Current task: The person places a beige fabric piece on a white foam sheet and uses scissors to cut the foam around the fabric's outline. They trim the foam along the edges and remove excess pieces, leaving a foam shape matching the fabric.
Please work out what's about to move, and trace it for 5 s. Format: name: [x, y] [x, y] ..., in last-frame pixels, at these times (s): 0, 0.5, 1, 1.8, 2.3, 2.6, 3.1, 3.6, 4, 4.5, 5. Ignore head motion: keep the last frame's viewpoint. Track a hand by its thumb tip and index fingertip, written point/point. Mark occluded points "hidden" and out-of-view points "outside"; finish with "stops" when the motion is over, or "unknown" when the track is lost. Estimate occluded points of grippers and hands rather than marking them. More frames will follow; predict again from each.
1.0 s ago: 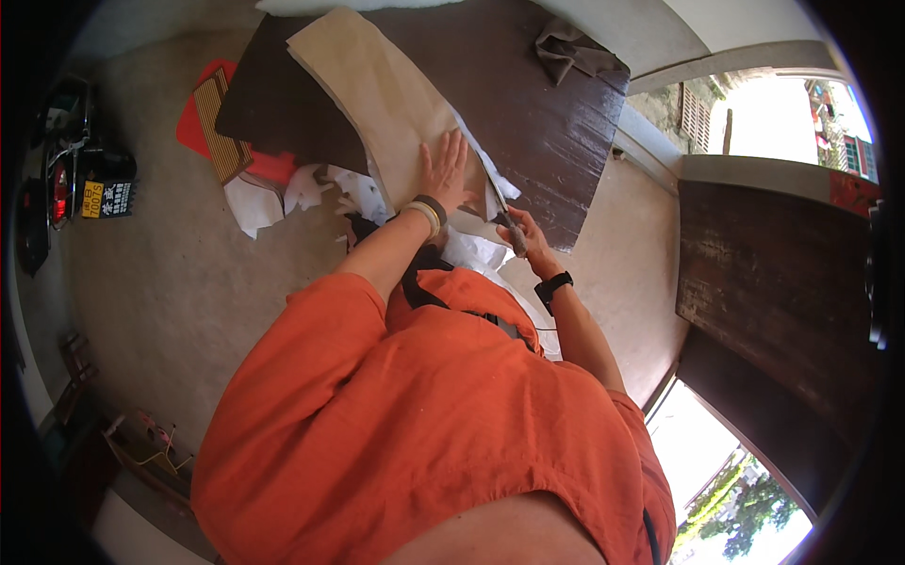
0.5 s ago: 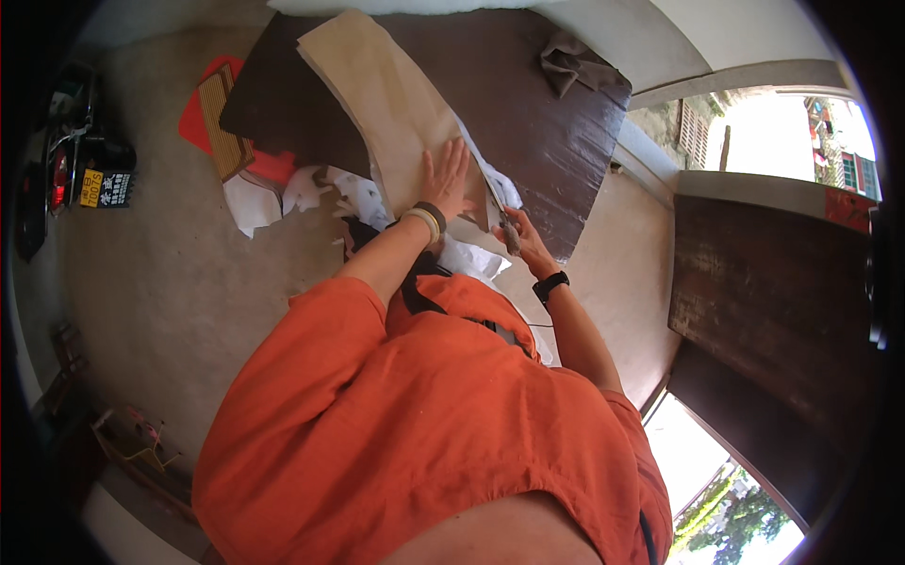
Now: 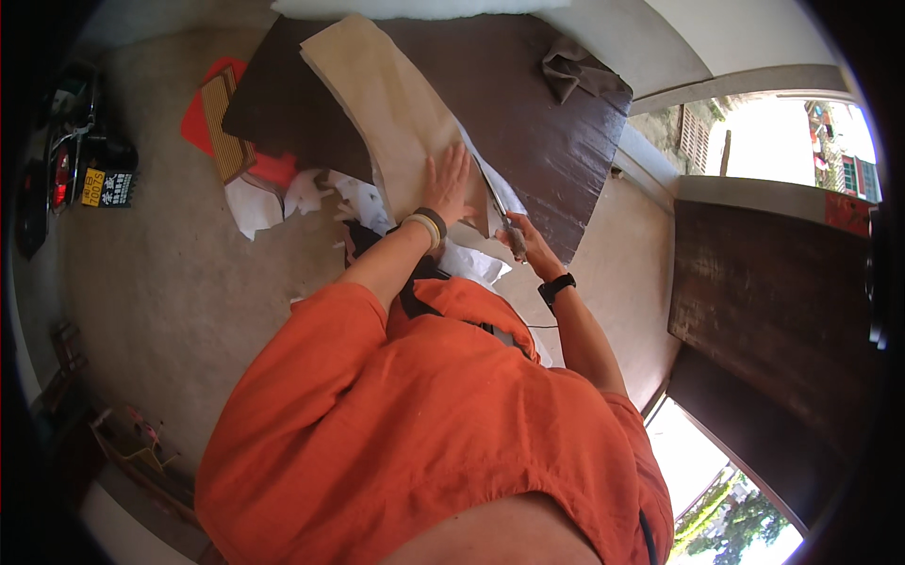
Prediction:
large metal scissors: [505, 220] [501, 205] [530, 219] [559, 175] stops
beige fabric piece: [402, 121] [402, 121] [402, 121] [402, 121] [402, 121] [402, 121] [395, 117] [408, 121] [408, 122] [413, 120] [433, 36]
shaped white foam sheet: [465, 140] [465, 140] [465, 140] [465, 140] [465, 140] [465, 140] [471, 125] [486, 110] [414, 175] [393, 159] [401, 135]
thin white foam trimming: [509, 194] [509, 194] [509, 194] [509, 194] [558, 175] [490, 180] [605, 218] hidden hidden hidden hidden
right hand: [497, 231]/[502, 211] [492, 220]/[500, 201] [518, 239]/[528, 213] [501, 204]/[508, 174] [563, 175]/[564, 178] [496, 188]/[496, 187] [579, 228]/[583, 226] [493, 232]/[491, 232] [460, 254]/[459, 246] [474, 212]/[487, 216] [473, 220]/[478, 223]

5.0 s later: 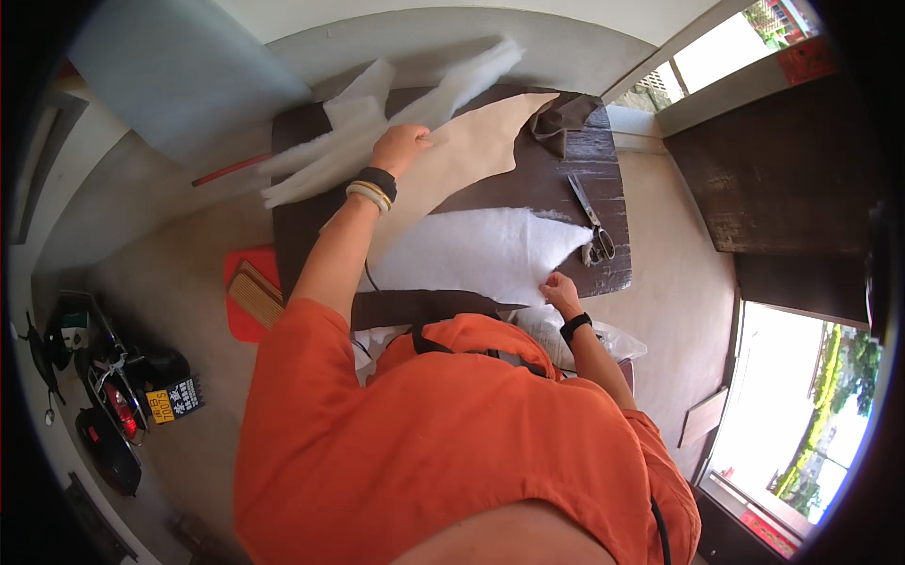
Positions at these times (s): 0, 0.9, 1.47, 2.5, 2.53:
beige fabric piece: [438, 167] [431, 192] stops
bundle of long white foam offcuts: [375, 127] [384, 135] [297, 174] [280, 423] [288, 437]
crumpled brown cloth: [563, 123] [563, 123] [562, 104] [234, 399] [240, 416]
left hand: [427, 141]/[422, 134] [380, 166]/[357, 150] [257, 155]/[286, 135] [246, 467]/[236, 446] [253, 479]/[243, 458]
right hand: [540, 287]/[545, 286] [562, 160]/[561, 148] [562, 105]/[561, 105] [500, 248]/[491, 200] [500, 245]/[490, 199]

